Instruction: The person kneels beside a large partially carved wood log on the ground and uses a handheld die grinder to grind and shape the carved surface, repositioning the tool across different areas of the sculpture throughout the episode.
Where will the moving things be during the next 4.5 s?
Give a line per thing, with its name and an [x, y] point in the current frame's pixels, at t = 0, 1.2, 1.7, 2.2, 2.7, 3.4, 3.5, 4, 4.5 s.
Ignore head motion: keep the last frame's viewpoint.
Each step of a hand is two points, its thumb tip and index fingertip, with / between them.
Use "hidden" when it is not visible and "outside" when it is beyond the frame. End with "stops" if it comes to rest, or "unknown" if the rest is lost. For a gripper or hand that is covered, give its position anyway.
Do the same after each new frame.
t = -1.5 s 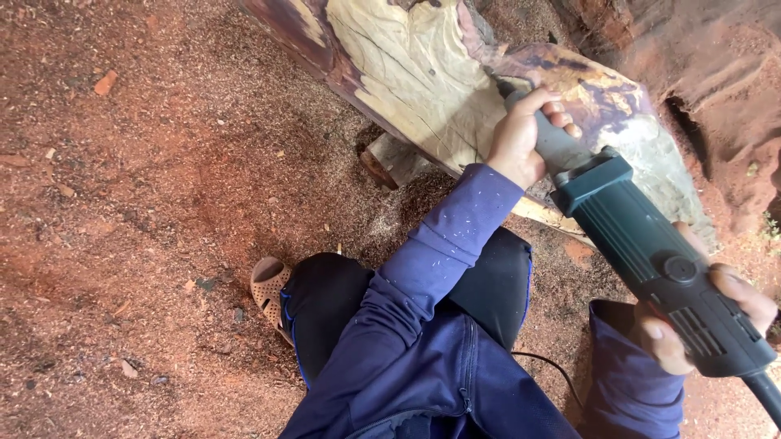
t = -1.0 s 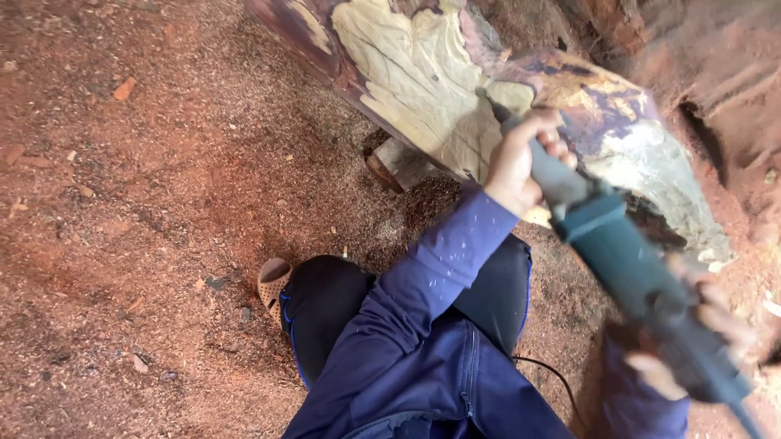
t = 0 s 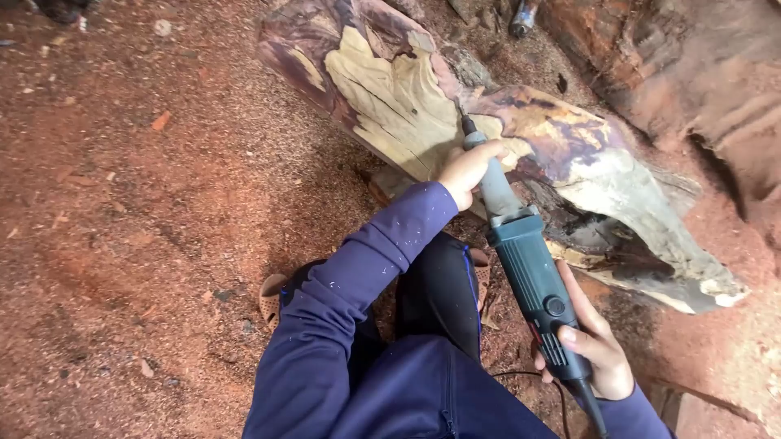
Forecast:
teal and grey corded die grinder: [519, 241] [512, 246] [503, 250] [499, 250] [501, 250] [499, 251] [495, 253] stops
left hand: [500, 148]/[493, 155] [491, 154]/[488, 159] [484, 161]/[482, 168] [482, 163]/[481, 171] [489, 165]/[484, 168] [486, 165]/[481, 171] [483, 168]/[480, 175] [488, 172]/[478, 174] [490, 175]/[481, 178]
right hand: [560, 336]/[561, 264] [551, 337]/[552, 264] [537, 337]/[538, 269] [535, 334]/[534, 267] [530, 333]/[533, 267] [532, 330]/[532, 266] [530, 330]/[530, 266] [518, 320]/[523, 261] [516, 320]/[520, 262]

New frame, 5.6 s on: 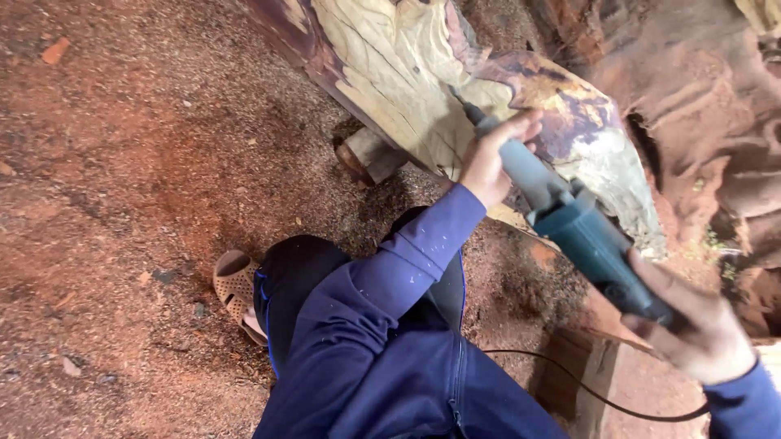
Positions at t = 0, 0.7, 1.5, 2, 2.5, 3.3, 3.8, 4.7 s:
teal and grey corded die grinder: [569, 223] [582, 202] [601, 213] [493, 257] [481, 244] [467, 236] [466, 240] [527, 229]
left hand: [524, 121]/[532, 112] [516, 113]/[518, 114] [535, 114]/[548, 114] [524, 146]/[524, 148] [505, 138]/[498, 150] [491, 135]/[484, 149] [489, 139]/[486, 135] [490, 128]/[507, 119]
right hand: [631, 329]/[635, 258] [655, 314]/[645, 226] [671, 343]/[668, 245] [510, 355]/[467, 309] [506, 331]/[458, 297] [480, 322]/[443, 287] [475, 325]/[443, 290] [572, 346]/[582, 268]

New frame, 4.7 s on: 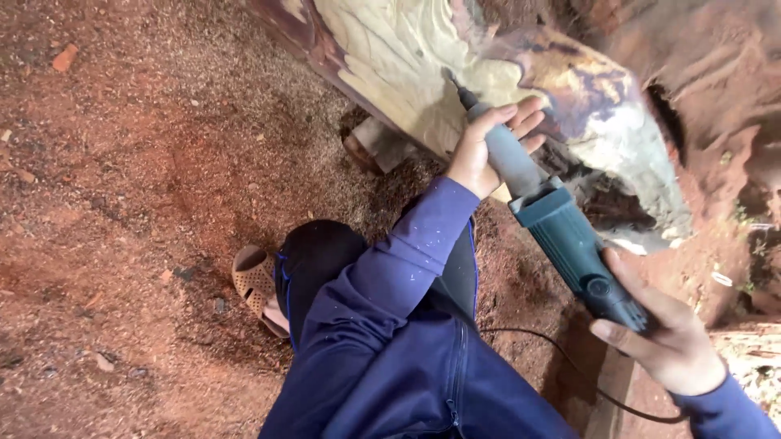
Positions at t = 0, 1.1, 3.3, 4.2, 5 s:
teal and grey corded die grinder: [550, 218] [601, 220] [646, 139] [654, 138] [659, 134]
left hand: [509, 112]/[526, 102] [551, 105]/[563, 101] [542, 65]/[549, 75] [545, 70]/[564, 63] [552, 73]/[563, 66]
right hand: [599, 338]/[609, 258] [660, 344]/[663, 259] unknown

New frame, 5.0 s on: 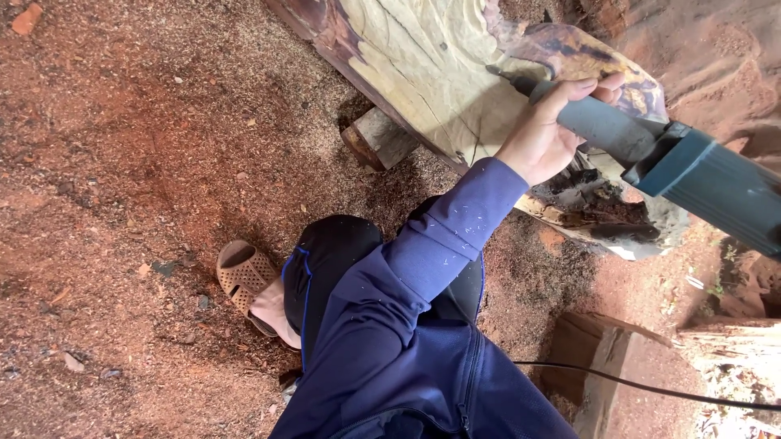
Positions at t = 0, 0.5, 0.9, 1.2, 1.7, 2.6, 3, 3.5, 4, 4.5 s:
teal and grey corded die grinder: [687, 168] [687, 165] [666, 170] [568, 217] [482, 212] [496, 217] [482, 206] [468, 192] [463, 193] [459, 187]
left hand: [584, 92]/[596, 86] [577, 88]/[599, 77] [568, 85]/[575, 97] [573, 96]/[584, 88] [501, 100]/[498, 104] [507, 113]/[501, 120] [520, 121]/[495, 120] [498, 115]/[478, 111] [499, 119]/[472, 109] [491, 115]/[473, 109]

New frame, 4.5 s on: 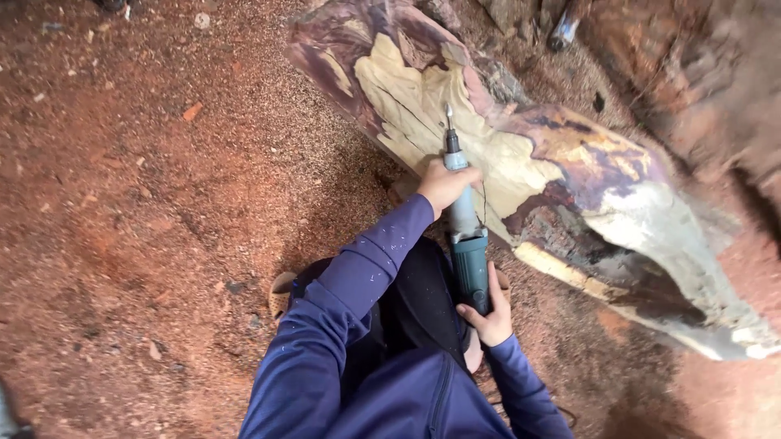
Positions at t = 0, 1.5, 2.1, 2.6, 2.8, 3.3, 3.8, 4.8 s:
teal and grey corded die grinder: [467, 243] [473, 248] [472, 251] [487, 252] [488, 247] [497, 262] [481, 241] [472, 236]
left hand: [483, 180]/[472, 176] [492, 183]/[477, 179] [489, 183]/[473, 179] [497, 178]/[492, 178] [493, 173]/[494, 170] [507, 187]/[504, 184] [479, 153]/[480, 161] [475, 149]/[482, 147]
right hand: [456, 309]/[489, 263] [459, 311]/[491, 265] [457, 314]/[489, 268] [476, 323]/[511, 274] [481, 326]/[517, 275] [486, 343]/[526, 293] [481, 325]/[514, 265] [464, 322]/[503, 264]

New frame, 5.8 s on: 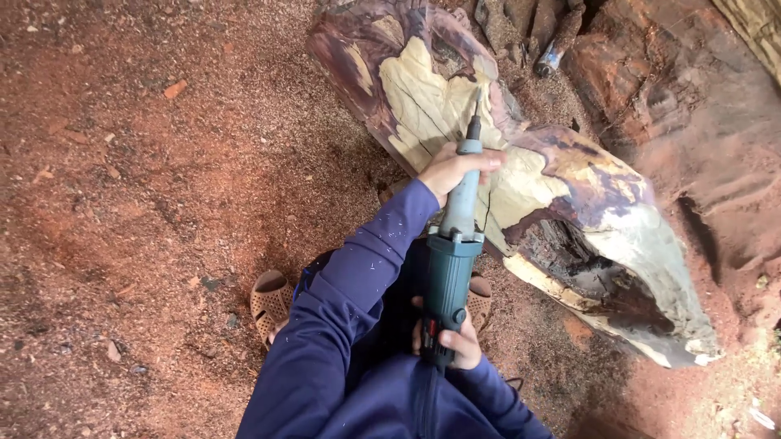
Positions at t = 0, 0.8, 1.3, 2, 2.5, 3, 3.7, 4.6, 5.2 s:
teal and grey corded die grinder: [454, 252] [462, 243] [479, 229] [476, 229] [478, 233] [502, 238] [519, 239] [515, 245] [516, 249]
left hand: [494, 163]/[502, 159] [491, 144]/[496, 140] [483, 123]/[502, 116] [490, 125]/[507, 114] [492, 130]/[508, 118] [503, 132]/[509, 131] [512, 135]/[515, 136] [512, 141]/[515, 142] [515, 146]/[518, 144]
right hand: [443, 339]/[425, 295] [469, 335]/[442, 289] [522, 305]/[461, 277] [508, 311]/[453, 276] [508, 319]/[455, 280] [545, 317]/[490, 292] [563, 317]/[517, 292] [557, 320]/[512, 289] [559, 327]/[503, 297]

